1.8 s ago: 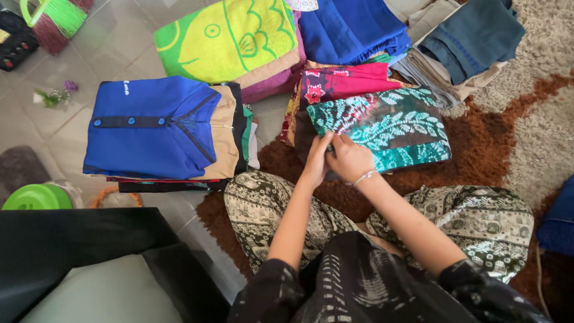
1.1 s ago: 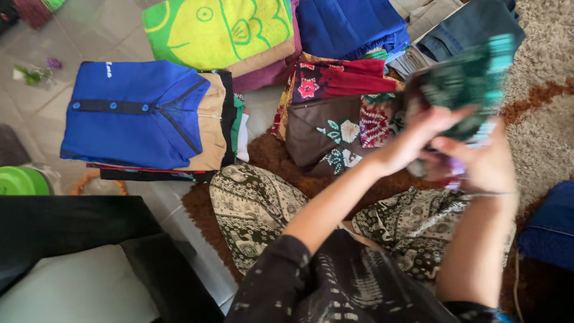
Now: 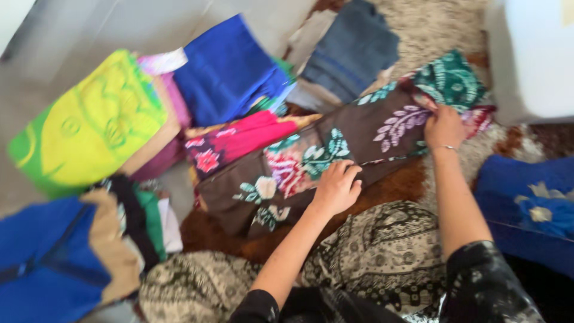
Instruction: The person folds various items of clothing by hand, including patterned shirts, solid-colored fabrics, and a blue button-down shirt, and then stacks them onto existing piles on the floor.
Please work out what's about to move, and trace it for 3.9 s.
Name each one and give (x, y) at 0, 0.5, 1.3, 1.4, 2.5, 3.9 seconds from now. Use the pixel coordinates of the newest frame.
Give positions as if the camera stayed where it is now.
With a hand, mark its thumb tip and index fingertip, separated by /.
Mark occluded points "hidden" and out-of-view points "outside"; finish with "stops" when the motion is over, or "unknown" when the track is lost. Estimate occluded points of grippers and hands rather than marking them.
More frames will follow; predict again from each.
brown batik shirt with teal leaf pattern: (354, 144) (344, 142) (359, 137) (359, 134) (353, 141) (339, 146)
left hand: (357, 182)/(357, 169) (382, 179)/(384, 147) (383, 178)/(385, 146) (383, 180)/(386, 148) (299, 146)/(299, 137) (415, 102)/(414, 109)
right hand: (431, 115)/(438, 109) (465, 96)/(464, 90) (523, 39)/(522, 47) (505, 63)/(505, 59) (476, 82)/(466, 71) (482, 81)/(475, 71)

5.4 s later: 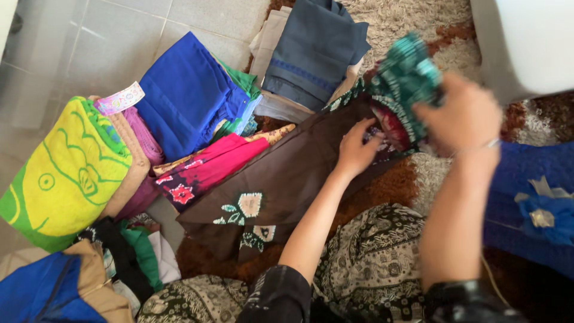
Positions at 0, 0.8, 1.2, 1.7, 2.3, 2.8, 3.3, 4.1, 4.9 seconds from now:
brown batik shirt with teal leaf pattern: (305, 170) (287, 181) (307, 165) (288, 179) (280, 180) (285, 186) (292, 185) (326, 180) (321, 185)
left hand: (381, 139)/(372, 119) (333, 150)/(334, 148) (416, 114)/(417, 91) (318, 155)/(311, 148) (305, 161)/(286, 144) (350, 163)/(328, 130) (350, 178)/(330, 147) (293, 189)/(294, 179) (291, 203)/(266, 202)
right hand: (414, 106)/(433, 98) (335, 172)/(344, 143) (447, 116)/(450, 112) (340, 128)/(349, 105) (361, 125)/(379, 106) (340, 128)/(344, 103) (387, 127)/(405, 119) (296, 222)/(294, 211) (311, 166)/(315, 140)

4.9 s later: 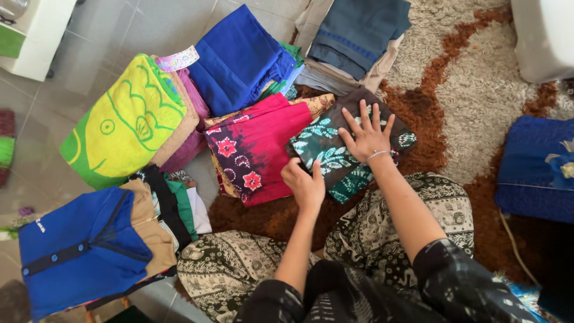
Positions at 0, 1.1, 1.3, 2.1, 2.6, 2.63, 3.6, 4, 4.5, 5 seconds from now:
brown batik shirt with teal leaf pattern: (350, 144) (394, 132) (319, 161) (52, 281) (73, 272) stops
pink fabric with purple floral pattern: (256, 150) (256, 150) (256, 150) (256, 150) (256, 150) (256, 150) (282, 150) (276, 158) (272, 162) (282, 173)
left hand: (320, 161)/(297, 160) (288, 163)/(298, 150) (252, 208)/(260, 179) (19, 257)/outside (77, 225)/(45, 225) (83, 225)/(51, 223) (221, 200)/(208, 191) (256, 173)/(251, 169) (246, 174)/(257, 177) (254, 184)/(253, 173)
right hand: (341, 131)/(346, 109) (426, 138)/(432, 115) (403, 128)/(403, 115) (117, 250)/(124, 227) (180, 225)/(186, 201) (189, 220)/(194, 197) (316, 150)/(330, 138) (299, 186)/(317, 145) (295, 167)/(296, 153) (317, 179)/(339, 155)

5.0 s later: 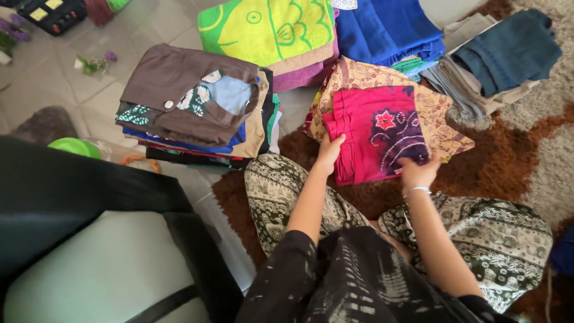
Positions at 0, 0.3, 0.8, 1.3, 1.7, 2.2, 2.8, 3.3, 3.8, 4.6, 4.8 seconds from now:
pink fabric with purple floral pattern: (377, 133) (383, 135) (371, 134) (426, 137) (402, 147) (404, 143) (410, 141) (409, 144) (407, 145) stops
left hand: (343, 131)/(341, 124) (338, 130)/(349, 128) (349, 143)/(349, 139) (334, 136)/(325, 129) (322, 139)/(311, 132) (327, 147)/(307, 130) (325, 148)/(313, 124) (325, 148)/(313, 129) (326, 148)/(311, 129) stops
right hand: (400, 156)/(430, 146) (343, 162)/(372, 136) (403, 139)/(398, 134) (538, 138)/(516, 130) (498, 158)/(499, 157) (486, 160)/(501, 173) (492, 158)/(490, 154) (485, 161)/(485, 153) (466, 168)/(481, 160) (473, 164)/(489, 155) (468, 150)/(488, 131)

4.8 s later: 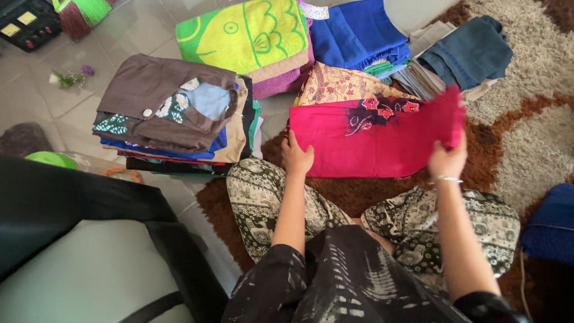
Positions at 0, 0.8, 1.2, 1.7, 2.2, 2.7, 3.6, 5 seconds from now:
pink fabric with purple floral pattern: (377, 137) (340, 133) (337, 134) (380, 131) (333, 136) (336, 136) (359, 117) (335, 19)
left hand: (310, 148)/(290, 131) (312, 133)/(319, 130) (307, 130)/(309, 131) (294, 135)/(299, 134) (308, 138)/(308, 133) (309, 142)/(296, 133) (322, 137)/(322, 127) (351, 66)/(360, 70)
right hand: (435, 141)/(451, 123) (318, 148)/(337, 134) (357, 133)/(354, 131) (455, 122)/(453, 113) (358, 127)/(354, 114) (370, 143)/(381, 130) (423, 109)/(386, 112) (372, 42)/(372, 45)

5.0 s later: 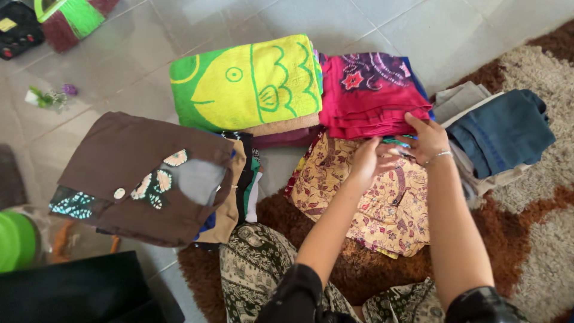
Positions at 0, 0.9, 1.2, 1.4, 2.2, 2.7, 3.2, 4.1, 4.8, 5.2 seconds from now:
pink fabric with purple floral pattern: (372, 94) (399, 131) stops
tan and yellow floral shirt: (377, 197) (406, 254) outside outside (405, 239) (412, 239) (448, 285) (458, 273) (403, 242) (417, 270)
left hand: (379, 137)/(389, 141) (358, 205)/(352, 184) (435, 225)/(440, 205) (570, 238)/outside (331, 207)/(322, 203) (338, 211)/(328, 206) (386, 207)/(388, 207) (332, 209)/(326, 203) (332, 204)/(317, 194) (351, 223)/(348, 202)
right hand: (409, 114)/(406, 114) (406, 229)/(424, 212) (393, 281)/(434, 218) outside (414, 243)/(428, 230) (443, 238)/(466, 238) (392, 232)/(400, 208) (550, 234)/(551, 215) (328, 271)/(326, 272) (331, 261)/(328, 247)

